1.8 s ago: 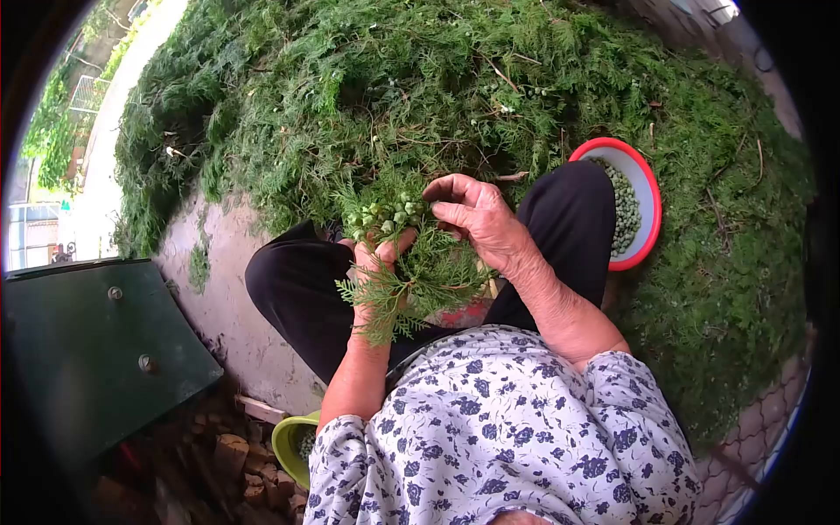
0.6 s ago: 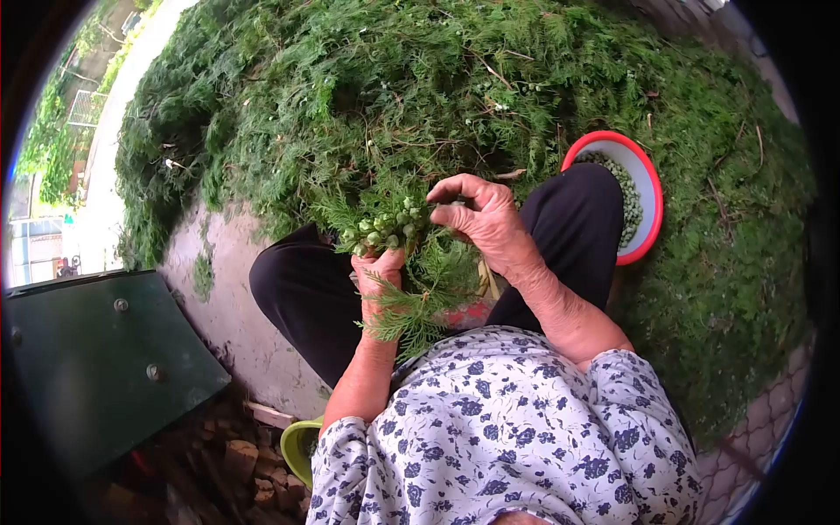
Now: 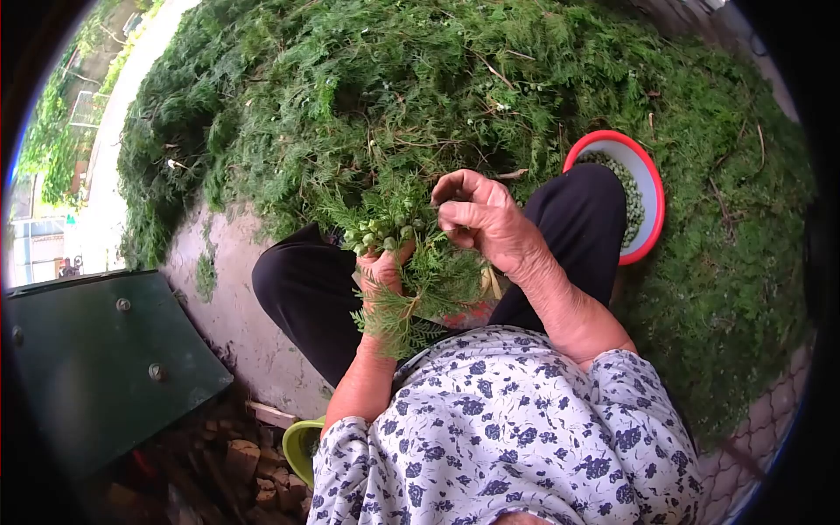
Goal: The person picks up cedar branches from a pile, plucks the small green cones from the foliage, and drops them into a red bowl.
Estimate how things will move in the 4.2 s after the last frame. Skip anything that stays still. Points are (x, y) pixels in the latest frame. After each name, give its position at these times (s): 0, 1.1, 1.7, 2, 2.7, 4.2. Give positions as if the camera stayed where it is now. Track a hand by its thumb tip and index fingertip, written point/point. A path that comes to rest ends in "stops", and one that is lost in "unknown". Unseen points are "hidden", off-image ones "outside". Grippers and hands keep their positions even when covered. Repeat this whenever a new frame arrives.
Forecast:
cedar sprig: (407, 266) (405, 266) (404, 268) (403, 261) (430, 258) (425, 266)
left hand: (406, 239)/(401, 226) (428, 249)/(419, 226) (422, 249)/(422, 241) (419, 238)/(416, 228) (434, 238)/(430, 221) (436, 240)/(434, 227)
right hand: (449, 193)/(441, 192) (445, 210)/(435, 207) (437, 234)/(425, 216) (457, 208)/(457, 191) (652, 187)/(651, 184) (454, 223)/(451, 208)

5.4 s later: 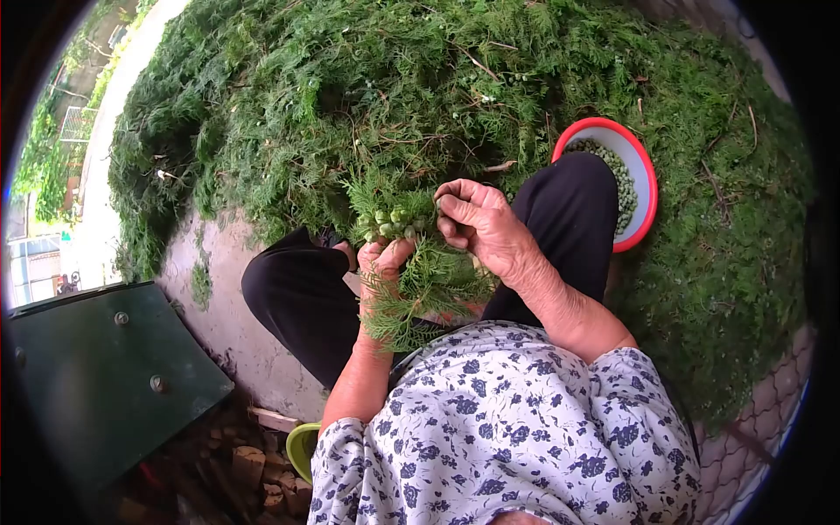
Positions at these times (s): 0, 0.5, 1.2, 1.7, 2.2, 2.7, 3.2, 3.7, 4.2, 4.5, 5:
cedar sprig: (408, 260) (414, 262) (416, 258) (420, 253) (435, 248) (448, 240) (443, 250) (441, 256) (444, 258) (446, 271) (447, 247)
left hand: (415, 246)/(419, 236) (420, 242)/(421, 231) (419, 231)/(422, 225) (429, 234)/(429, 227) (426, 247)/(420, 225) (439, 229)/(438, 241) (433, 232)/(437, 236) (437, 239)/(437, 243) (439, 245)/(435, 233) (441, 252)/(439, 241) (440, 239)/(436, 226)
right hand: (442, 205)/(438, 202) (427, 222)/(423, 218) (445, 211)/(436, 213) (463, 200)/(455, 200) (651, 173)/(651, 167) (473, 209)/(467, 185) (451, 210)/(443, 197) (455, 195)/(452, 188) (469, 198)/(461, 185) (450, 242)/(441, 219) (499, 163)/(492, 165)

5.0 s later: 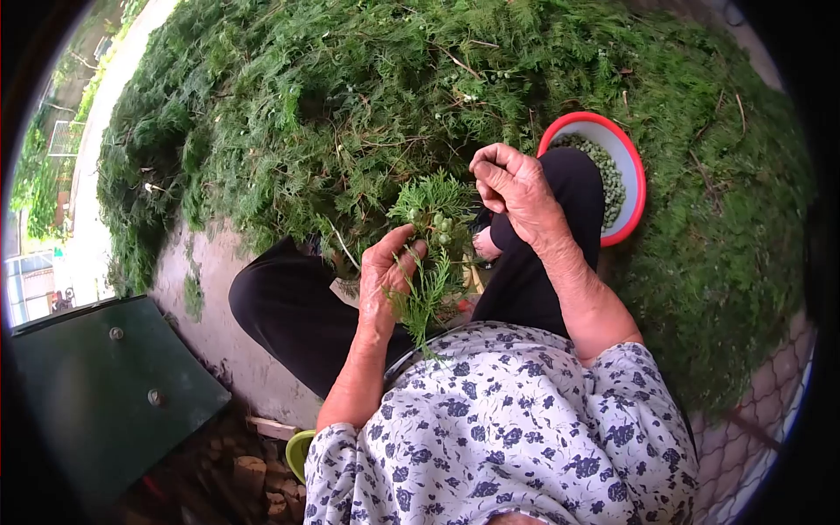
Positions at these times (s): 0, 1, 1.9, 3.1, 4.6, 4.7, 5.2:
cedar sprig: (430, 252) (413, 263) (402, 266) (409, 270) (409, 272) (400, 274) (404, 283)
handful of small green cones: hidden hidden hidden (452, 214) hidden (478, 174) (461, 188)
left hand: (423, 244)/(419, 231) (400, 241)/(397, 221) (403, 239)/(389, 210) (392, 230)/(389, 217) (389, 237)/(389, 220) (387, 236)/(386, 221) (396, 242)/(399, 238)
right hand: (479, 164)/(472, 167) (623, 158)/(625, 145) (430, 264)/(414, 258) (452, 217)/(449, 206) (462, 187)/(461, 190) (480, 167)/(477, 168) (411, 230)/(408, 212)

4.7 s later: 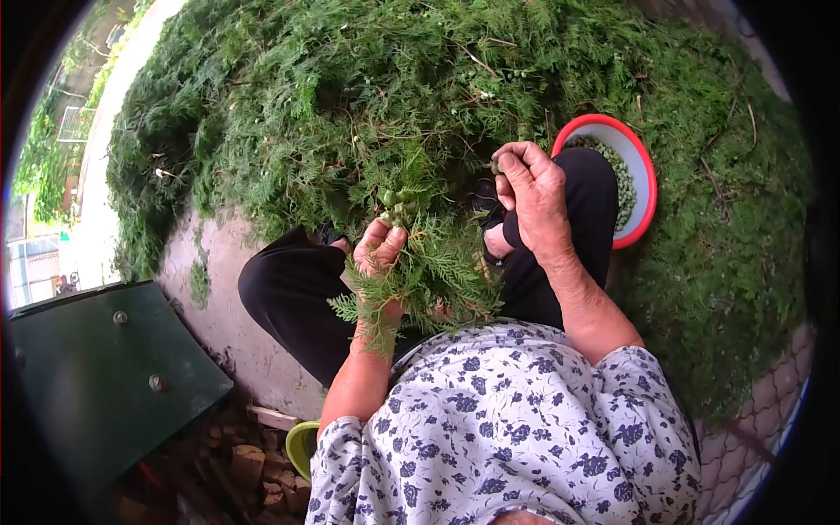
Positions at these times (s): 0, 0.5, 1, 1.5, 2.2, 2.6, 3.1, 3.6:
cedar sprig: (416, 262) (419, 272) (419, 273) (423, 281) (418, 279) (420, 283) (418, 278) (421, 258)
handful of small green cones: (497, 167) (481, 179) (463, 192) (465, 197) (467, 204) (470, 196) (473, 186) hidden
left hand: (405, 224)/(404, 209) (414, 230)/(416, 227) (414, 232)/(418, 229) (429, 230)/(422, 231) (425, 230)/(425, 228) (433, 238)/(433, 232) (422, 229)/(427, 229) (399, 216)/(407, 200)
right hand: (500, 160)/(497, 160) (429, 218)/(427, 201) (471, 181)/(463, 177) (426, 233)/(430, 210) (474, 173)/(459, 185) (432, 229)/(428, 209) (476, 176)/(464, 174) (646, 169)/(652, 158)

